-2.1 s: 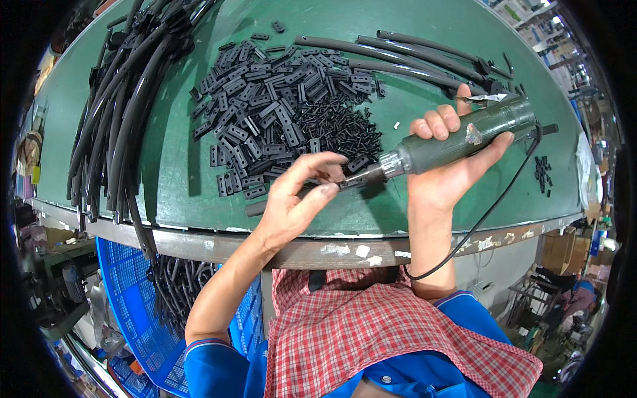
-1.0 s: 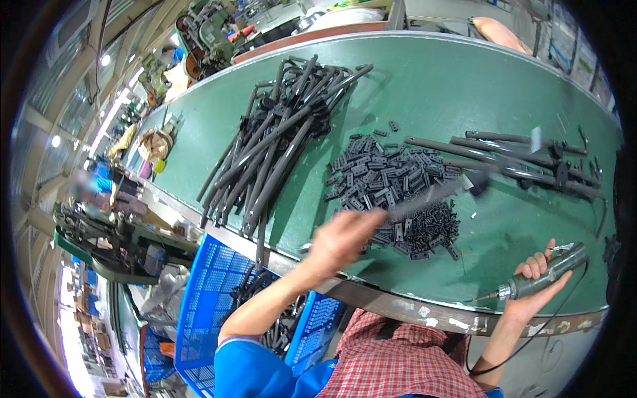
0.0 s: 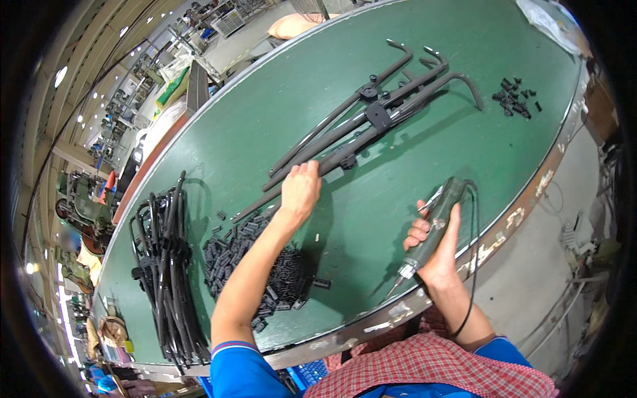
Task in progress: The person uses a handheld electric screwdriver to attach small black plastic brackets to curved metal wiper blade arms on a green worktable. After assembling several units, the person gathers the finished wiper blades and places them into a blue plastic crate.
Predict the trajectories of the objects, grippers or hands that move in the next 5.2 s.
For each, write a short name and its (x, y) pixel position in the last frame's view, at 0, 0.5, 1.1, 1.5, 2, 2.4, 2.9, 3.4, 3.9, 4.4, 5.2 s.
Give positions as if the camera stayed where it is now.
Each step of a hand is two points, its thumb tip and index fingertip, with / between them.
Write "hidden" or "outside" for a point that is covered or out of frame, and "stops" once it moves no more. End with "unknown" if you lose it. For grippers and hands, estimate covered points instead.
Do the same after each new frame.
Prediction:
green electric screwdriver: (433, 229) (434, 232) (378, 244) (369, 248) (373, 247) (375, 245) (375, 248) (352, 260) (260, 308) (291, 244) (317, 261)
curved black metal arm: (356, 141) (357, 232) (363, 251) (351, 259) (356, 258) (356, 258) (356, 258) (366, 246) (361, 256) (362, 252) (357, 258)
small black plastic bracket: hidden hidden hidden hidden hidden hidden (300, 299) (319, 295) (319, 294) (320, 294) (314, 296)
left hand: (320, 179)/(314, 163) (306, 296)/(303, 282) (324, 297)/(321, 282) (319, 300)/(315, 286) (285, 233)/(285, 225) (309, 219)/(302, 211) (304, 301)/(297, 290) (326, 302)/(315, 292) (326, 304)/(317, 295) (327, 304)/(316, 294) (314, 298)/(307, 293)
right hand: (460, 204)/(425, 206) (461, 202)/(417, 203) (401, 209)/(353, 217) (392, 216)/(347, 223) (397, 218)/(350, 221) (397, 217)/(353, 220) (397, 216)/(351, 221) (394, 255)/(321, 207) (288, 352)/(241, 275) (284, 264)/(279, 212) (342, 264)/(283, 211)

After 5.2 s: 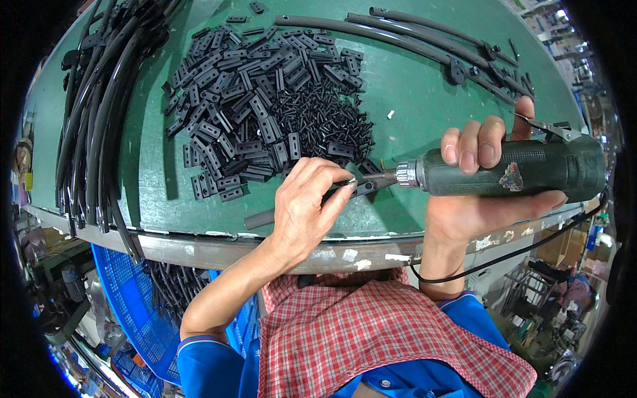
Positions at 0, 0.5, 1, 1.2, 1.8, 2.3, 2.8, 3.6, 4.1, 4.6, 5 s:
green electric screwdriver: (498, 169) (497, 176) (497, 177) (497, 163) (505, 175) (492, 168) (501, 179) (471, 171) (481, 189) (428, 216) (480, 174)
left hand: (347, 189)/(345, 176) (347, 195)/(360, 173) (349, 202)/(362, 177) (351, 206)/(365, 180) (340, 189)/(343, 159) (337, 182)/(345, 165) (324, 156)/(332, 151) (332, 163)/(340, 157) stops
right hand: (565, 209)/(519, 91) (555, 223)/(510, 99) (558, 226)/(501, 87) (556, 193)/(491, 82) (558, 220)/(522, 100) (550, 192)/(508, 93) (563, 231)/(496, 83) (563, 226)/(463, 68) (562, 267)/(483, 71) (477, 293)/(392, 119) (502, 233)/(382, 95)

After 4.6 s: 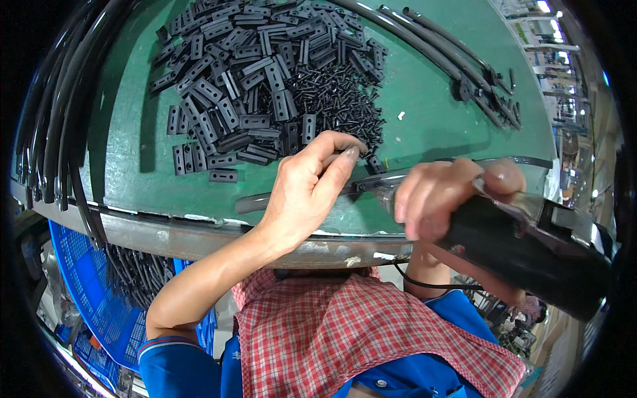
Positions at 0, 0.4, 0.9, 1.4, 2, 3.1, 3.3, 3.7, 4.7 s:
green electric screwdriver: (498, 239) (527, 207) (517, 186) (514, 218) (504, 218) (491, 202) (483, 212) (479, 206) (480, 204)
curved black metal arm: (418, 172) (418, 172) (418, 172) (418, 172) (418, 172) (441, 171) (371, 41) hidden hidden
curved black metal arm: (466, 50) (466, 50) (466, 50) (466, 50) (466, 50) (466, 50) (466, 50) (466, 50) (490, 86)
left hand: (349, 157)/(355, 149) (349, 154)/(356, 145) (350, 157)/(357, 150) (349, 159)/(355, 152) (346, 145)/(355, 135) (371, 180)/(384, 154) (237, 84)/(257, 53) unknown
right hand: (512, 300)/(500, 152) (528, 254)/(466, 113) (556, 230)/(541, 118) (544, 248)/(519, 114) (529, 274)/(538, 145) (520, 214)/(516, 176) (507, 220)/(504, 188) (499, 215)/(496, 185) (496, 211)/(493, 186)

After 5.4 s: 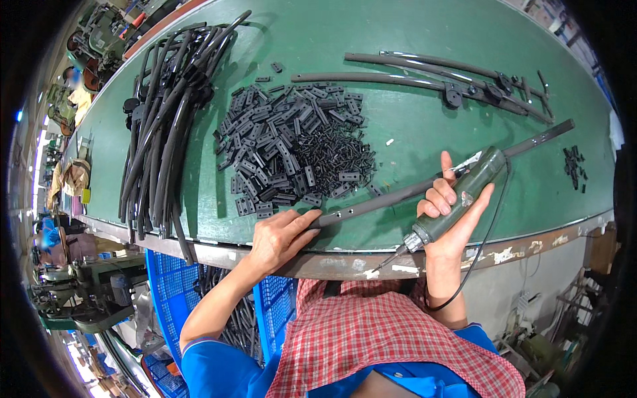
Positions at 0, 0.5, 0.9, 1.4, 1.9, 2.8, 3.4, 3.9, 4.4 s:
green electric screwdriver: (456, 199) (449, 199) (451, 200) (453, 198) (450, 200) (426, 207) (420, 167) (418, 182) (538, 220)
curved black metal arm: (418, 189) (414, 191) (414, 191) (414, 191) (414, 191) (408, 194) (414, 193) (400, 192) (406, 193)
small black plastic bracket: hidden hidden hidden hidden (347, 131) (348, 217) (356, 214) (345, 215) (348, 215)
left hand: (313, 231)/(316, 211) (345, 105)/(355, 97) (344, 111)/(332, 107) (351, 119)/(344, 106) (343, 145)/(341, 129) (347, 227)/(342, 212) (349, 229)/(343, 216) (340, 218)/(336, 197) (347, 233)/(349, 220)
right hand: (492, 184)/(447, 157) (484, 189)/(440, 160) (484, 190)/(438, 163) (484, 188)/(438, 161) (485, 189)/(440, 163) (492, 269)/(410, 108) (476, 186)/(402, 97) (497, 214)/(411, 98) (581, 271)/(563, 156)

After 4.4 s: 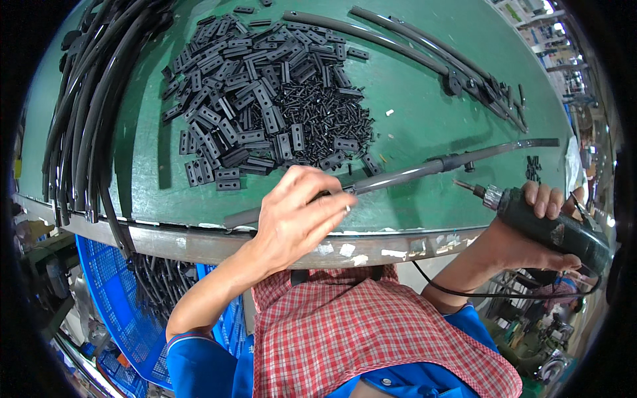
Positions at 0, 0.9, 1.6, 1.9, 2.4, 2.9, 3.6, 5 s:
green electric screwdriver: (542, 224) (488, 202) (483, 222) (443, 241) (478, 204) (460, 193) (459, 204) (451, 194)
curved black metal arm: (413, 173) (413, 173) (407, 174) (403, 174) (359, 78) (65, 51) hidden hidden
curved black metal arm: (428, 62) (428, 62) (428, 62) (428, 62) (428, 62) (428, 62) (469, 119) (454, 194)
left hand: (340, 214)/(347, 198) (324, 194)/(332, 185) (327, 208)/(329, 181) (330, 209)/(326, 186) (244, 155)/(241, 124) (45, 92)/(41, 88) (412, 107)/(390, 112) (345, 171)/(346, 158)
right hand: (573, 270)/(571, 180) (548, 253)/(523, 123) (526, 289)/(495, 104) (425, 295)/(387, 144) (510, 198)/(485, 165) (481, 190)/(459, 172) (479, 203)/(463, 178) (485, 190)/(439, 153)

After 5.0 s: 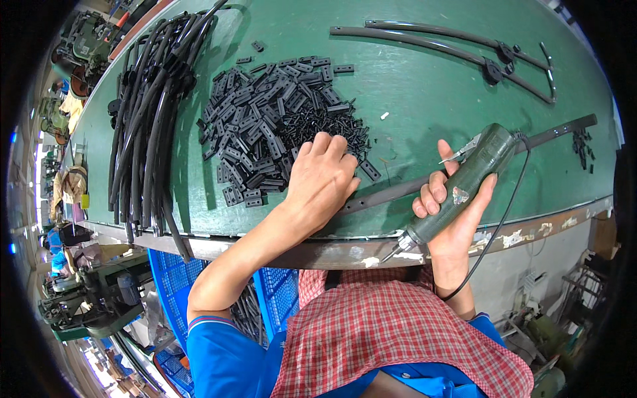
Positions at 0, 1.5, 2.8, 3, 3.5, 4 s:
green electric screwdriver: (460, 187) (486, 181) (428, 230) (379, 245) (404, 150) (450, 183)
curved black metal arm: (423, 184) (423, 184) (412, 189) (403, 192) stops
left hand: (352, 180)/(348, 168) (346, 212)/(344, 186) (361, 221)/(354, 206) (362, 220)/(353, 208) (360, 220)/(351, 208) (348, 208)/(348, 187)
right hand: (500, 175)/(440, 144) (540, 192)/(501, 121) (470, 339)/(409, 104) (447, 321)/(334, 122) (425, 201)/(378, 86) (532, 236)/(450, 85)

